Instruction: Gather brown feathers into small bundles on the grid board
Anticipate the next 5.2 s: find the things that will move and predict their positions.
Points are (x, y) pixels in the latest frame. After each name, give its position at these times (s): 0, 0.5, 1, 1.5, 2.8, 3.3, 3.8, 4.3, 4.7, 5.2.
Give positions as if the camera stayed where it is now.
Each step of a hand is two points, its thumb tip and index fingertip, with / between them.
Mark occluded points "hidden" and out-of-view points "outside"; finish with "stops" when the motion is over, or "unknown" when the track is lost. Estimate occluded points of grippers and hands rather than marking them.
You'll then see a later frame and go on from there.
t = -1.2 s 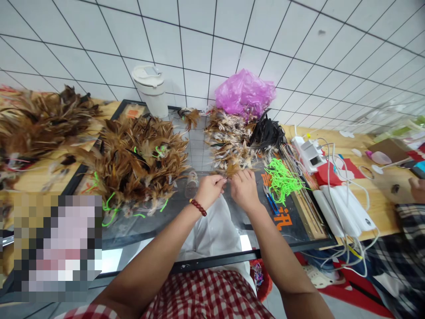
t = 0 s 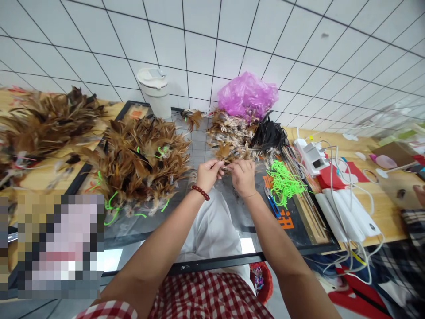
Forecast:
small bundle of brown feathers: (224, 156) (231, 164) (227, 159) (221, 155) (229, 161) (217, 156) (227, 160) (226, 161) (227, 163) (231, 164)
left hand: (224, 162)/(225, 166) (228, 170)/(228, 176) (228, 167)/(227, 171) (224, 162)/(223, 165) (230, 168)/(229, 172) (220, 162)/(220, 164) (229, 168)/(228, 171) (229, 167)/(226, 172) (231, 169)/(229, 174) (232, 172)/(228, 177)
right hand: (231, 168)/(228, 167) (232, 169)/(230, 169) (232, 169)/(230, 164) (230, 170)/(233, 160) (235, 164)/(235, 165) (241, 161)/(242, 163) (234, 166)/(233, 165) (229, 168)/(229, 165) (232, 166)/(230, 168) (230, 168)/(232, 172)

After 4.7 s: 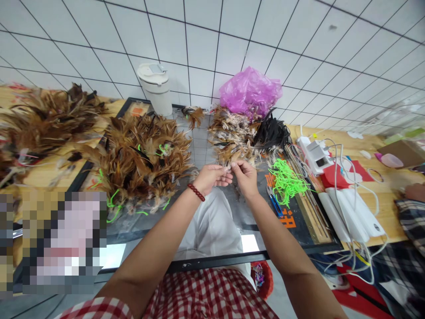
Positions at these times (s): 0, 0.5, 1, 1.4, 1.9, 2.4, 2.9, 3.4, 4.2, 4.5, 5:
right hand: (233, 164)/(231, 167) (231, 166)/(233, 171) (251, 158)/(249, 162) (237, 162)/(237, 164) (236, 162)/(238, 162) (236, 162)/(239, 162) (233, 171)/(231, 176) (232, 168)/(230, 172) (222, 177)/(233, 154) (227, 174)/(234, 153) (229, 173)/(225, 171)

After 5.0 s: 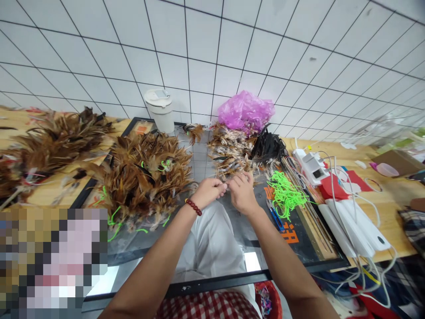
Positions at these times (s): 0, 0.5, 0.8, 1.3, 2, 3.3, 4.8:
small bundle of brown feathers: (225, 183) (227, 180) (226, 179) (230, 183) (231, 186) (197, 168) (223, 184)
left hand: (227, 188)/(225, 193) (228, 177)/(231, 177) (230, 178)/(232, 178) (235, 184)/(230, 193) (237, 190)/(234, 195) (202, 164)/(204, 168) (226, 178)/(226, 185)
right hand: (229, 187)/(225, 186) (230, 182)/(226, 186) (226, 186)/(222, 189) (233, 181)/(229, 174) (231, 185)/(232, 187) (225, 190)/(218, 185) (228, 182)/(228, 177)

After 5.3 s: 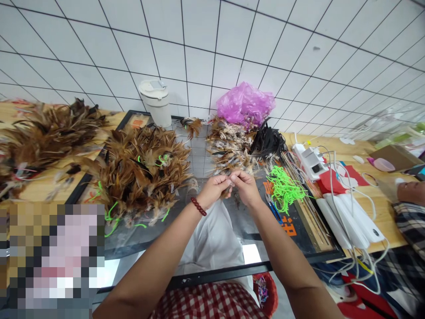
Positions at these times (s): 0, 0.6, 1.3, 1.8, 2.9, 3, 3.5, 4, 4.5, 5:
small bundle of brown feathers: (228, 183) (201, 165) (219, 175) (219, 173) (225, 180) (225, 181) (216, 175) (215, 179) (208, 176) (220, 183)
left hand: (235, 179)/(232, 186) (206, 159)/(208, 166) (220, 173)/(223, 179) (221, 172)/(223, 179) (231, 178)/(229, 184) (233, 180)/(230, 185) (219, 168)/(218, 175) (217, 169)/(216, 173) (213, 165)/(210, 170) (225, 176)/(224, 181)
right hand: (231, 177)/(231, 180) (223, 182)/(220, 177) (232, 176)/(228, 171) (233, 172)/(232, 174) (231, 175)/(227, 171) (230, 176)/(227, 177) (235, 182)/(229, 183) (228, 184)/(225, 181) (230, 185)/(228, 187) (231, 181)/(226, 180)

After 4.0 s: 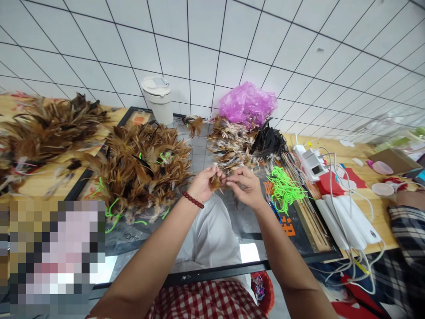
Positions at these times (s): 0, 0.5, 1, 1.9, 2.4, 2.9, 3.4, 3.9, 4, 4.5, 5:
small bundle of brown feathers: (216, 178) (209, 174) (221, 181) (224, 184) (225, 183) (225, 183) (222, 179) (222, 180) (224, 184) (218, 176) (220, 175)
left hand: (218, 168)/(217, 172) (214, 164)/(212, 169) (226, 175)/(225, 180) (230, 176)/(227, 183) (231, 176)/(229, 183) (232, 178)/(231, 183) (227, 171)/(225, 177) (229, 174)/(227, 179) (233, 179)/(229, 184) (222, 165)/(220, 174) (224, 168)/(222, 175)
right hand: (229, 183)/(226, 180) (231, 184)/(229, 186) (232, 180)/(227, 179) (229, 179)/(230, 178) (229, 180)/(230, 179) (233, 175)/(233, 177) (246, 175)/(245, 176) (236, 200)/(235, 200) (234, 193)/(235, 195) (226, 174)/(225, 174) (231, 167)/(230, 165)

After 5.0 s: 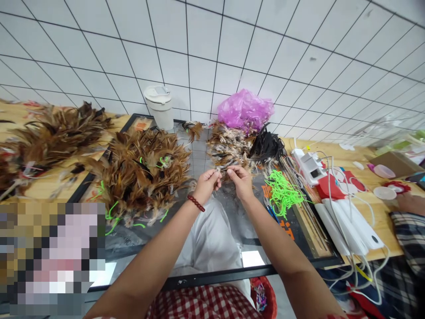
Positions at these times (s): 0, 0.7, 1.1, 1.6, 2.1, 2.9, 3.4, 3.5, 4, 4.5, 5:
small bundle of brown feathers: (218, 178) (220, 180) (220, 178) (214, 175) (210, 173) (209, 174) (216, 177) (217, 177) (208, 172) (220, 176) (219, 178)
pale fluffy feather: hidden hidden hidden hidden hidden (220, 189) (221, 180) (221, 181) (228, 185) (225, 174) (222, 177)
left hand: (222, 171)/(220, 178) (226, 174)/(224, 180) (226, 176)/(223, 183) (218, 169)/(217, 176) (212, 166)/(212, 173) (211, 166)/(212, 172) (218, 170)/(218, 175) (219, 170)/(219, 173) (211, 165)/(212, 170) (224, 174)/(224, 177) (222, 173)/(222, 177)

